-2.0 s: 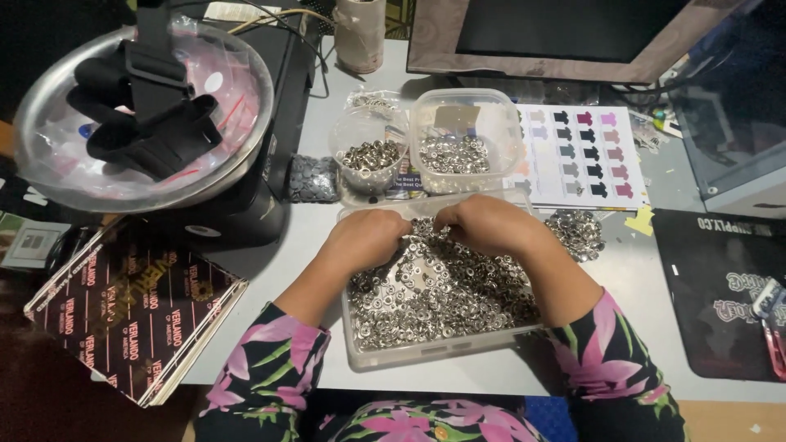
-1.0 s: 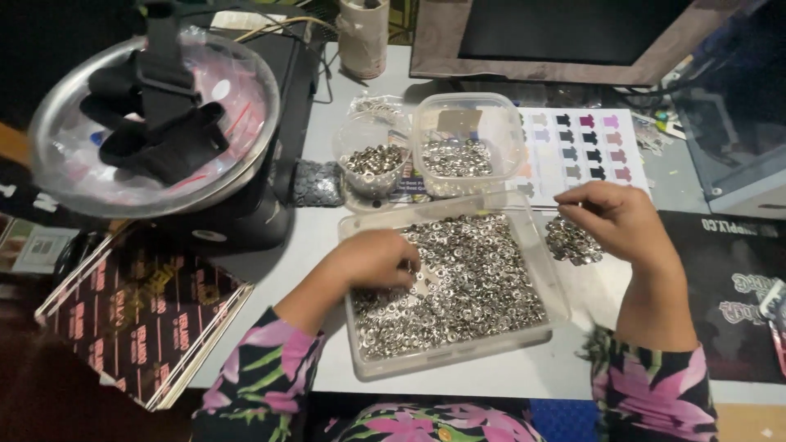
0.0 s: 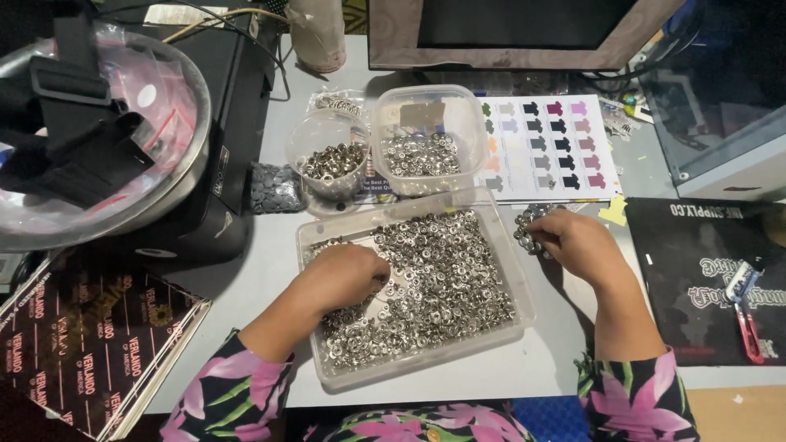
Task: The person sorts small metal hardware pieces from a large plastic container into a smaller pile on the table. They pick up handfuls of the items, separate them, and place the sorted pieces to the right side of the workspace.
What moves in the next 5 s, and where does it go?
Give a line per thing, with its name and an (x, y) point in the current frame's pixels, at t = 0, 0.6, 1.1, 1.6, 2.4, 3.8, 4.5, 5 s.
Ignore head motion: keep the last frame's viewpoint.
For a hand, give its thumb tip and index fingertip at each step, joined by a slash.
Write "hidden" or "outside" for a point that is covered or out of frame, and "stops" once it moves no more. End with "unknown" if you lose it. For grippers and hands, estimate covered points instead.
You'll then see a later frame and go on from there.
small silver metal snap pieces: hidden hidden hidden hidden (459, 276) (479, 267) (571, 208) (559, 217)
left hand: (376, 288)/(384, 284) (430, 282)/(435, 284) (434, 300)/(430, 292) (445, 283)/(439, 281) (462, 297)/(492, 227) (463, 295)/(500, 265) (359, 262)/(370, 260) (362, 269)/(378, 254)
right hand: (541, 240)/(530, 229) (541, 230)/(538, 218) (587, 221)/(580, 207) (567, 235)/(553, 221) (465, 303)/(460, 285) (471, 302)/(472, 294) (564, 210)/(571, 213) (561, 223)/(556, 221)

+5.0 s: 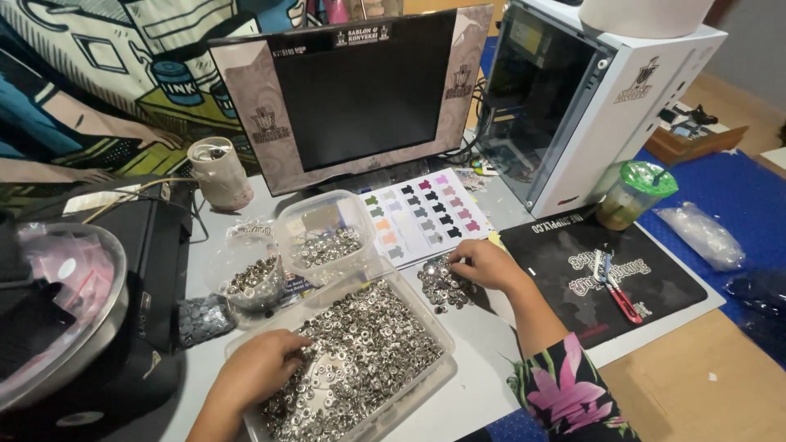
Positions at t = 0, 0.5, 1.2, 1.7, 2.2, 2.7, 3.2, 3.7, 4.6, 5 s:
small silver metal snap piece: hidden hidden hidden hidden hidden hidden hidden (367, 312) (420, 271) hidden
left hand: (297, 362)/(311, 344) (286, 367)/(305, 342) (266, 366)/(306, 345) (277, 361)/(297, 358) (279, 360)/(296, 362) (277, 359)/(297, 360) (281, 360)/(298, 357) (293, 369)/(300, 358) (300, 373)/(303, 357) (301, 372)/(303, 355)
right hand: (451, 265)/(449, 265) (452, 258)/(450, 258) (456, 265)/(451, 262) (452, 267)/(445, 262) (383, 297)/(373, 297) (358, 310)/(361, 313) (363, 317)/(359, 318) (375, 316)/(365, 313) (425, 270)/(417, 266) (455, 269)/(449, 260)

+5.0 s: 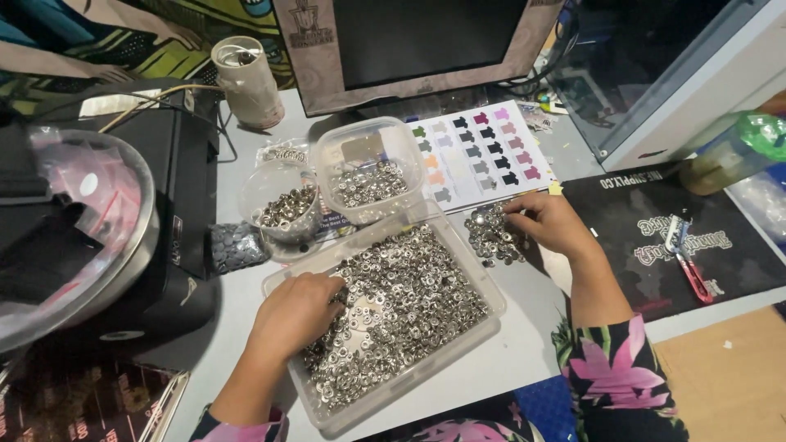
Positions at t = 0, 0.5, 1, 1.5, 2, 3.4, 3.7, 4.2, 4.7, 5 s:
small silver metal snap piece: hidden hidden hidden hidden hidden hidden (431, 226) (481, 218) stops
left hand: (337, 310)/(338, 293) (331, 313)/(336, 292) (330, 314)/(337, 293) (332, 313)/(340, 294) (329, 313)/(337, 294) (338, 313)/(337, 294) (338, 312)/(335, 296) (321, 320)/(332, 300) (332, 292)/(344, 281) (330, 293)/(345, 287)
right hand: (509, 219)/(502, 209) (505, 222)/(498, 213) (453, 250)/(435, 248) (426, 246)/(425, 251) (424, 257)/(423, 259) (414, 255)/(428, 267) (433, 230)/(425, 231) (494, 224)/(487, 213) stops

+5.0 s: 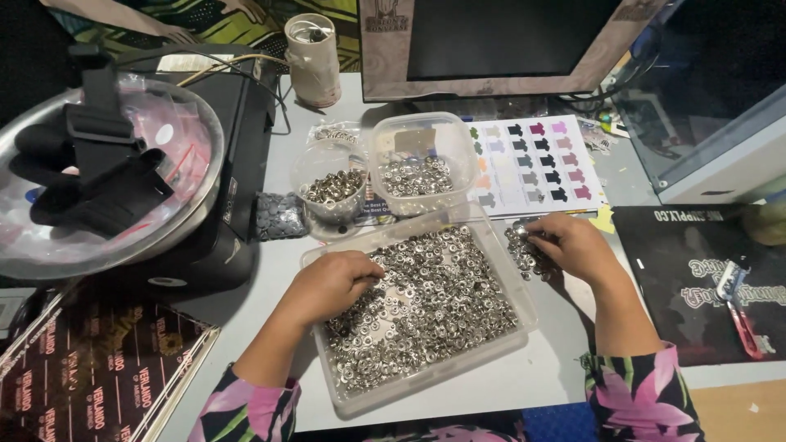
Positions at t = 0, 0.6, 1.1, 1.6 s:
small silver metal snap piece: (381, 275) (382, 278) (377, 265) (369, 261)
left hand: (368, 281)/(383, 278) (367, 283)/(381, 278) (369, 276)/(386, 253) (364, 274)/(382, 248)
right hand: (535, 241)/(527, 229) (535, 239)/(527, 227) (392, 292)/(392, 276) (370, 279)/(378, 278)

